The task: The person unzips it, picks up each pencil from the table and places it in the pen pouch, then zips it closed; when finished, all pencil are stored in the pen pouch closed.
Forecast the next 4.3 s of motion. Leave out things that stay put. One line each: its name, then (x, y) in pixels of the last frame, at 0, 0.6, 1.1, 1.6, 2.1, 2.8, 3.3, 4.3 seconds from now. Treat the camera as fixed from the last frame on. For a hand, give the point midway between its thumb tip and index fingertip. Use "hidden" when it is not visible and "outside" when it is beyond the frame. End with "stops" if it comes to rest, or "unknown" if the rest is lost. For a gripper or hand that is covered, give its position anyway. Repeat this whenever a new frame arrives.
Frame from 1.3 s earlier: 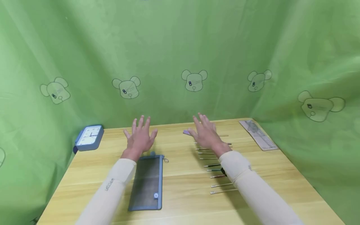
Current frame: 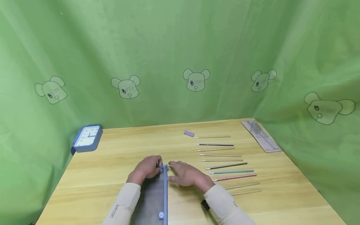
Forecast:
blue mesh zipper pouch: (151, 198) (168, 187) (170, 182) (170, 170) (167, 172) (167, 161) (156, 152) (166, 157)
left hand: (171, 168) (173, 157) (174, 153) (173, 146) (177, 145) (161, 140) (139, 136) (153, 156)
right hand: (177, 169) (177, 157) (177, 155) (174, 147) (178, 149) (181, 149) (193, 148) (202, 148)

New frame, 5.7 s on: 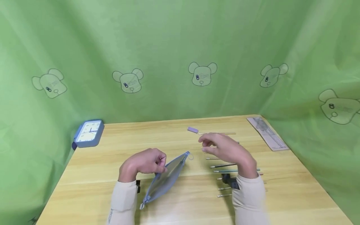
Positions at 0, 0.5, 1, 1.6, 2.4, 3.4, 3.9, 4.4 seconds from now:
blue mesh zipper pouch: (165, 178) (164, 178) (163, 178) (164, 177) (164, 176) (165, 176) (164, 174) (167, 170)
natural wood pencil: (226, 196) (226, 196) (226, 196) (235, 193) (233, 197) (228, 213) (207, 213) (193, 193)
left hand: (172, 169) (169, 169) (169, 169) (170, 168) (170, 167) (172, 166) (170, 165) (173, 161)
right hand: (209, 146) (251, 168) (263, 191) (265, 191) (266, 194) (267, 222) (250, 221) (236, 205)

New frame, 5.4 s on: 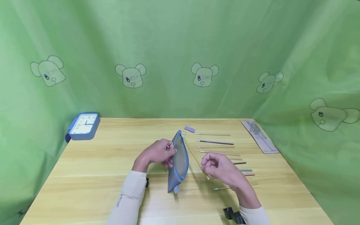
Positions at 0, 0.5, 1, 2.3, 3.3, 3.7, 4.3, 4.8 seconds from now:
natural wood pencil: (195, 157) (186, 159) hidden hidden hidden hidden hidden hidden
natural wood pencil: (226, 188) (226, 188) (226, 188) (226, 188) (240, 182) (240, 185) (234, 195) (219, 193)
red pencil: (247, 175) (247, 175) (247, 175) (247, 175) (237, 182) stops
left hand: (183, 153) (190, 156) (185, 153) (181, 153) stops
right hand: (211, 168) (200, 162) (206, 163) (254, 174) (263, 182) (266, 189) (257, 211) (241, 213)

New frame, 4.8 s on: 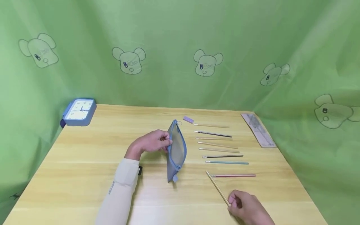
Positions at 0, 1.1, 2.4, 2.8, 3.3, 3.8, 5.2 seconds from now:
natural wood pencil: (219, 190) (194, 151) (172, 147) (175, 146) (175, 145) (175, 147) (171, 147)
red pencil: (233, 176) (233, 176) (233, 176) (233, 176) (234, 177) (234, 188) (221, 199)
right hand: (237, 205) (209, 159) (229, 154) (259, 164) (259, 171) (259, 188) (231, 204)

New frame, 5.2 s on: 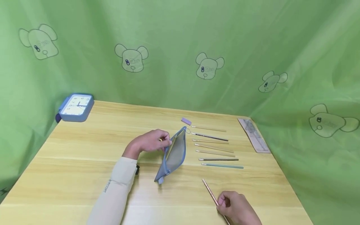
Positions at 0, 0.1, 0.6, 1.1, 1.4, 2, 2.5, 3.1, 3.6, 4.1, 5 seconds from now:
red pencil: (216, 202) (215, 200) (205, 172) (195, 161) (187, 156) hidden hidden hidden hidden hidden hidden
light blue pencil: (223, 166) (223, 166) (223, 166) (223, 166) (223, 166) (223, 166) (223, 166) (223, 166) (223, 166) (216, 174) (214, 186)
right hand: (227, 206) (227, 204) (212, 170) (202, 159) (195, 151) (189, 142) (224, 140) (253, 157) (247, 161) (245, 168) (229, 186)

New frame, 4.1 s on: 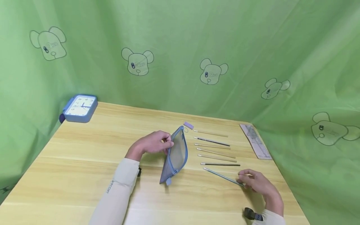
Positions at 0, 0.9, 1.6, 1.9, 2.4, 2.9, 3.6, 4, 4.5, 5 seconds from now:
light blue pencil: (224, 178) (224, 189) (202, 171) (191, 153) (178, 151) (181, 142) hidden hidden hidden hidden
right hand: (247, 173) (231, 191) (226, 167) (217, 152) (198, 154) (190, 145) (207, 142) (242, 151) (250, 166) (245, 164)

